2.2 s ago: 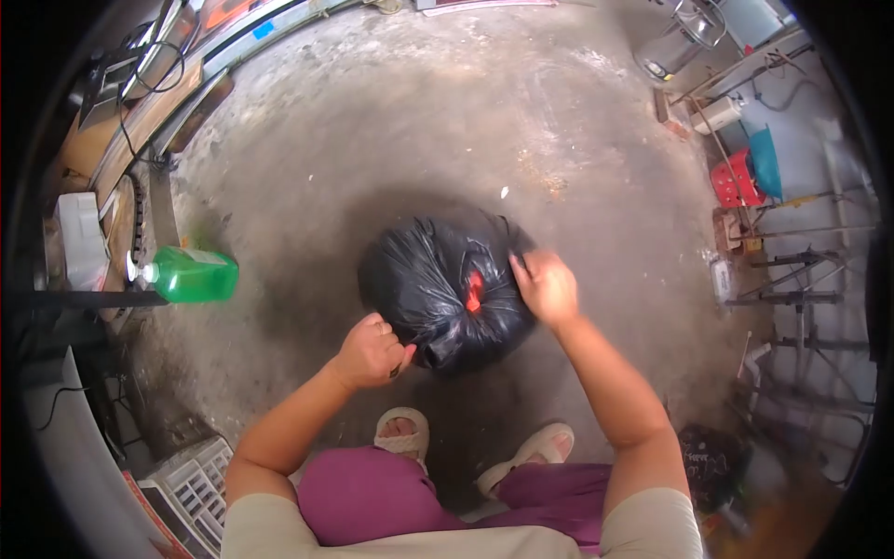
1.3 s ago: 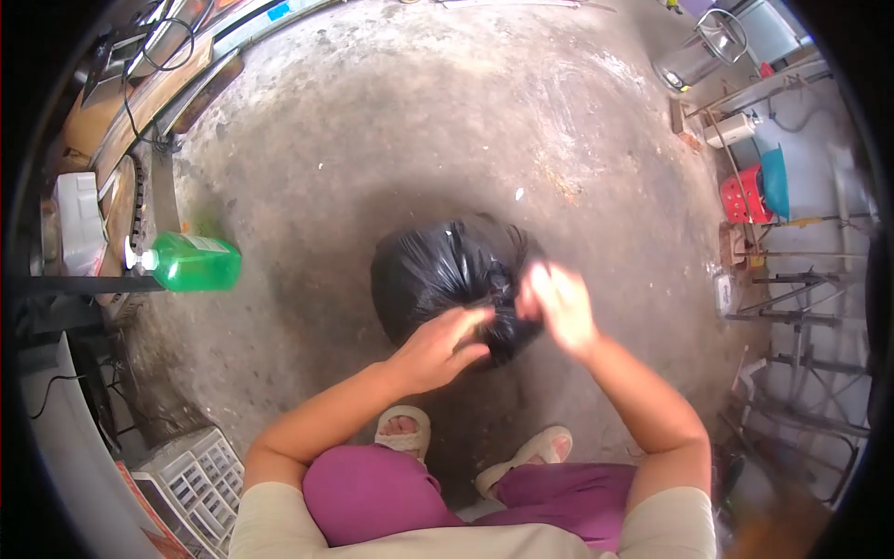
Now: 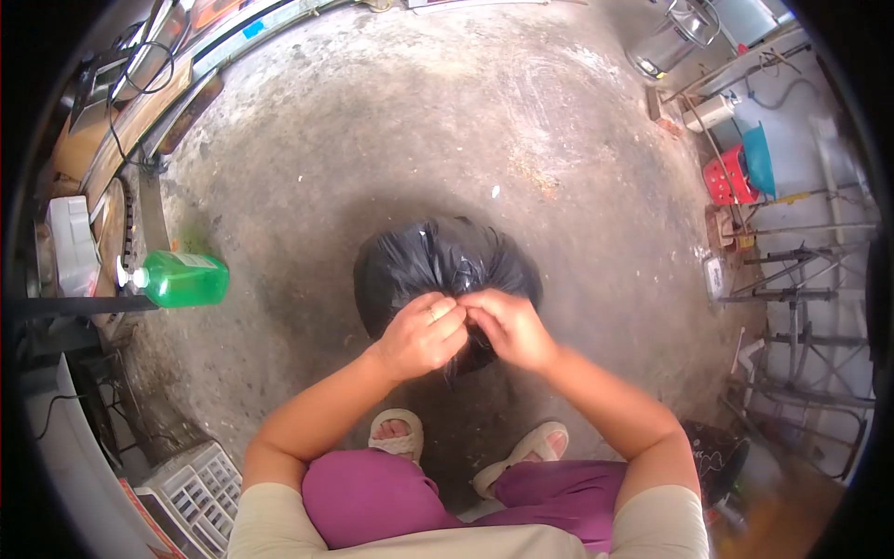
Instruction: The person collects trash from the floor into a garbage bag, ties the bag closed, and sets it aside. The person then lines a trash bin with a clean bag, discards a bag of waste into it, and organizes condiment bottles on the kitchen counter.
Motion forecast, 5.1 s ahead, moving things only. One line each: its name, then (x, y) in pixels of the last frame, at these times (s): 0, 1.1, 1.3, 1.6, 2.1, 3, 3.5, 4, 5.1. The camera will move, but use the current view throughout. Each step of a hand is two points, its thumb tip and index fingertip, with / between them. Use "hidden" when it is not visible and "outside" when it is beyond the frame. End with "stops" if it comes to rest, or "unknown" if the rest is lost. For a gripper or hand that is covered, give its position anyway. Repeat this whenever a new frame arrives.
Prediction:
black garbage bag: (448, 285) (446, 291) (445, 293) (440, 304) (435, 315) (444, 295) (577, 122) outside outside
left hand: (456, 337)/(456, 330) (438, 345)/(431, 341) (448, 326)/(459, 294) (448, 314)/(450, 292) (439, 304)/(438, 291) (467, 329)/(452, 338) unknown
right hand: (472, 315)/(464, 303) (482, 322)/(484, 293) (478, 358)/(473, 293) (476, 360)/(462, 295) (462, 348)/(452, 297) (503, 410)/(536, 295) unknown

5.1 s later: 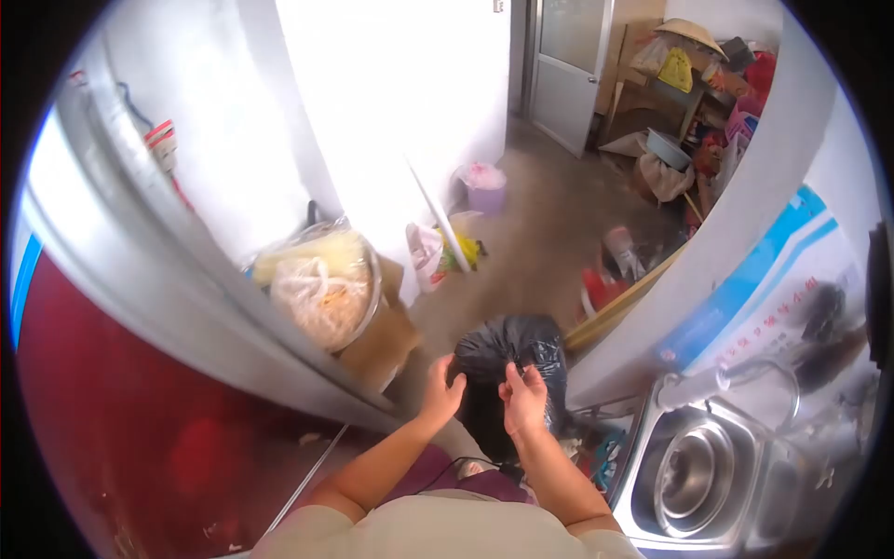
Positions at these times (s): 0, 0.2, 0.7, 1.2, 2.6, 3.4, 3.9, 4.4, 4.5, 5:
black garbage bag: (510, 375) (521, 348) (533, 275) (554, 221) (521, 171) (509, 173) stops
left hand: (462, 375)/(452, 356) (484, 309)/(480, 296) (486, 210)/(486, 203) (492, 226)/(489, 229) (499, 102)/(496, 102) (503, 117)/(498, 115) (544, 166)/(540, 171) (563, 201)/(563, 204) (566, 204)/(565, 206) (569, 207)/(564, 213)
right hand: (512, 362)/(519, 375) (526, 305)/(532, 311) (542, 200)/(546, 203) (560, 142)/(563, 143) (517, 122)/(517, 123) (522, 129)/(516, 131) (518, 157)/(516, 159) (498, 185)/(499, 188) (496, 189)/(497, 192) (474, 206)/(475, 213)

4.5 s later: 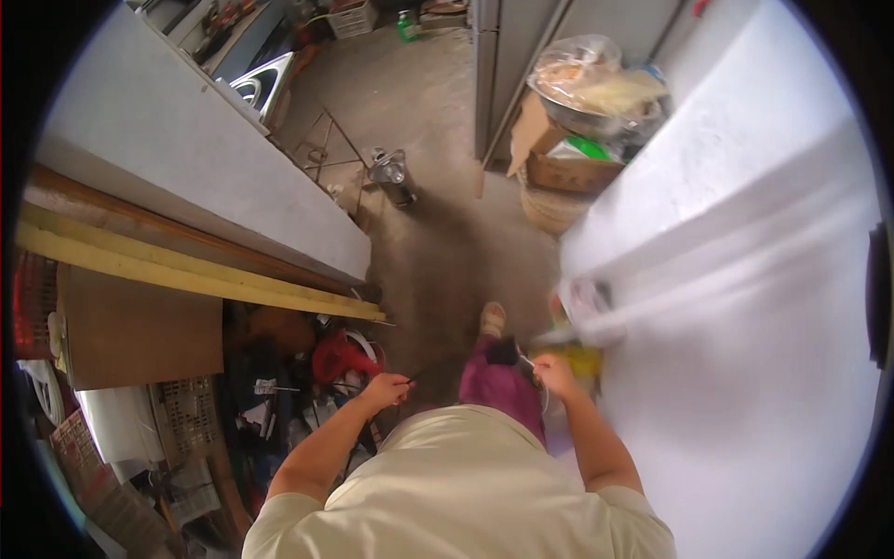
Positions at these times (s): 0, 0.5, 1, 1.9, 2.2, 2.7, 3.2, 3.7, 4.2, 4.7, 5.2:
left hand: (408, 386)/(411, 387) (378, 295)/(386, 293) (331, 188)/(340, 186) (364, 132)/(368, 132) (345, 162)/(347, 166) (332, 111)/(332, 113) (326, 18)/(327, 17) (292, 28)/(291, 26) (263, 37)/(261, 36) (265, 32)/(262, 32) (250, 44)/(247, 45)
right hand: (536, 367)/(533, 364) (535, 252)/(528, 252) (487, 169)/(484, 172) (394, 104)/(391, 109) (338, 45)/(329, 48) outside outside outside outside outside (240, 39)/(241, 39)

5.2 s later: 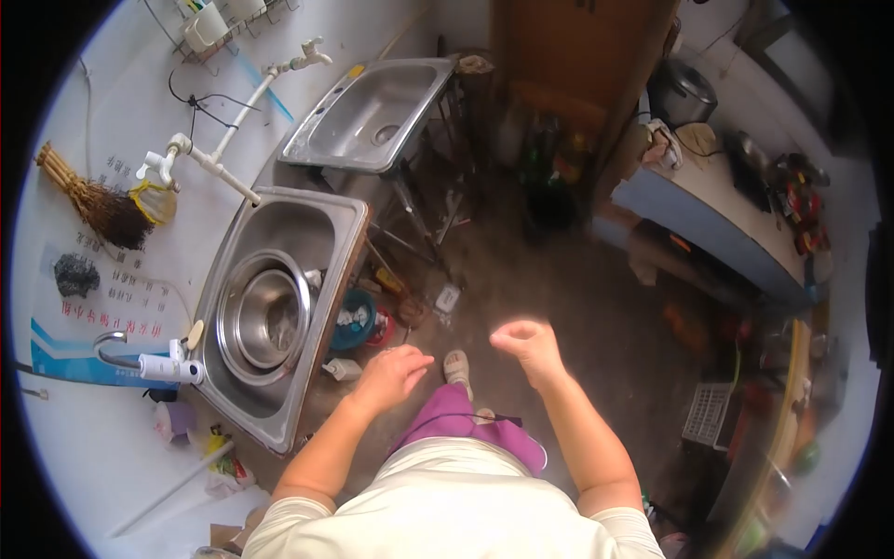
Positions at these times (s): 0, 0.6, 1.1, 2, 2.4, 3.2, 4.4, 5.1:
left hand: (423, 373)/(430, 363) (409, 266)/(412, 255) (426, 234)/(424, 224) (487, 194)/(487, 184) (478, 168)/(490, 159) (495, 205)/(489, 192) (488, 154)/(488, 147) (489, 72)/(493, 66)
right hand: (494, 338)/(499, 336) (454, 238)/(461, 242) (471, 212)/(468, 210) (520, 184)/(519, 190) (513, 158)/(510, 161) (525, 182)/(524, 185) (506, 161)/(502, 163) (518, 107)/(518, 111)

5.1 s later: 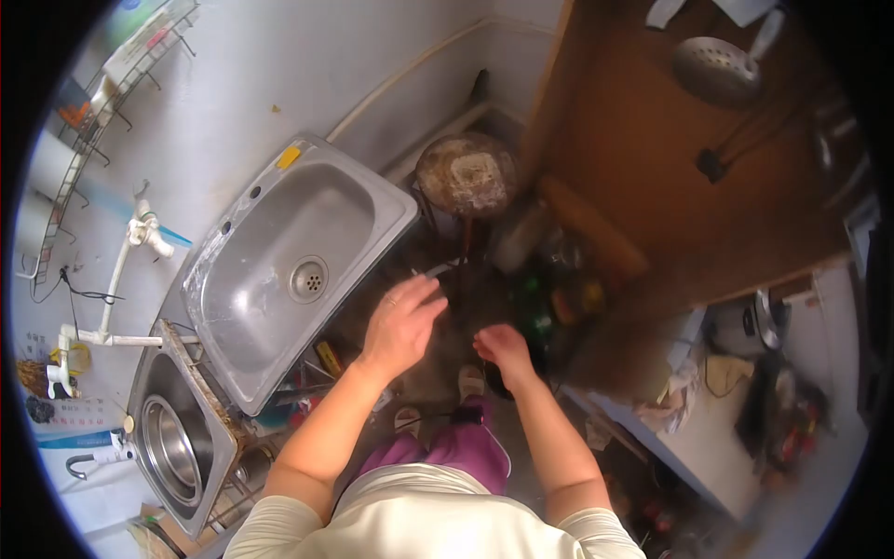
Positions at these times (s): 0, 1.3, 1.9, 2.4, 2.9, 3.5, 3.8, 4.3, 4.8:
round stool with metal legs: (467, 176) (422, 159) (407, 169) (414, 177) stops
black round trash bin: (514, 375) (514, 375) (514, 375) (514, 375) (514, 375) (514, 375) (514, 368) (542, 452) (535, 493)
left hand: (425, 314)/(438, 302) (393, 248)/(391, 218) (389, 250)/(389, 217) (391, 254)/(392, 220) (445, 354)/(463, 338) (466, 411)/(476, 404) (461, 419)/(470, 412) (476, 442)/(487, 438) (474, 482)/(485, 479)
right hand: (483, 331)/(483, 332) (449, 180)/(453, 165) (426, 188)/(431, 184) (514, 270)/(512, 274) (527, 398)/(530, 397) (511, 411)/(513, 414) (510, 398)/(512, 400) (515, 469)/(514, 468) (513, 493)/(507, 490)

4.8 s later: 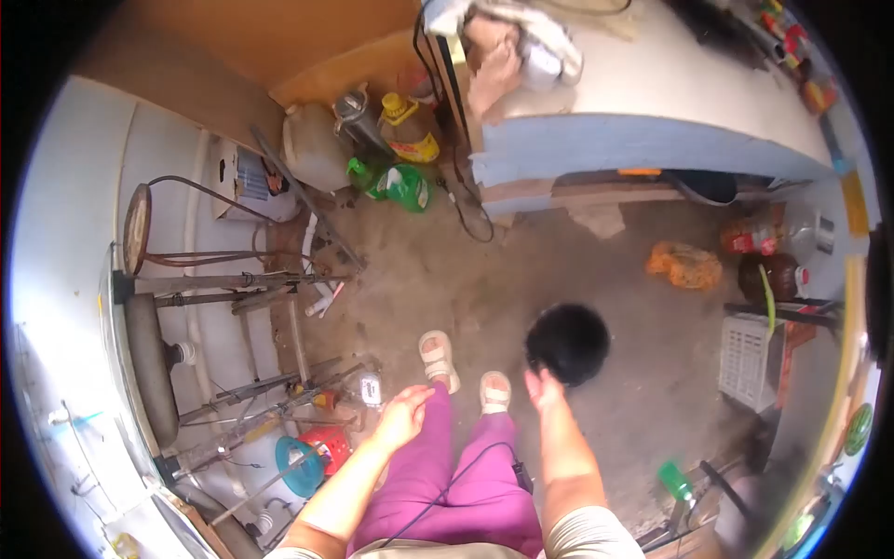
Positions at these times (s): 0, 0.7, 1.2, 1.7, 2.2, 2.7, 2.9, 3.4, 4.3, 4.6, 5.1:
black round trash bin: (567, 345) outside hidden hidden hidden hidden hidden hidden hidden hidden hidden
left hand: (420, 406)/(432, 392) outside outside outside outside outside outside outside outside outside outside
right hand: (546, 367)/(538, 368) outside outside outside outside outside outside outside outside outside outside

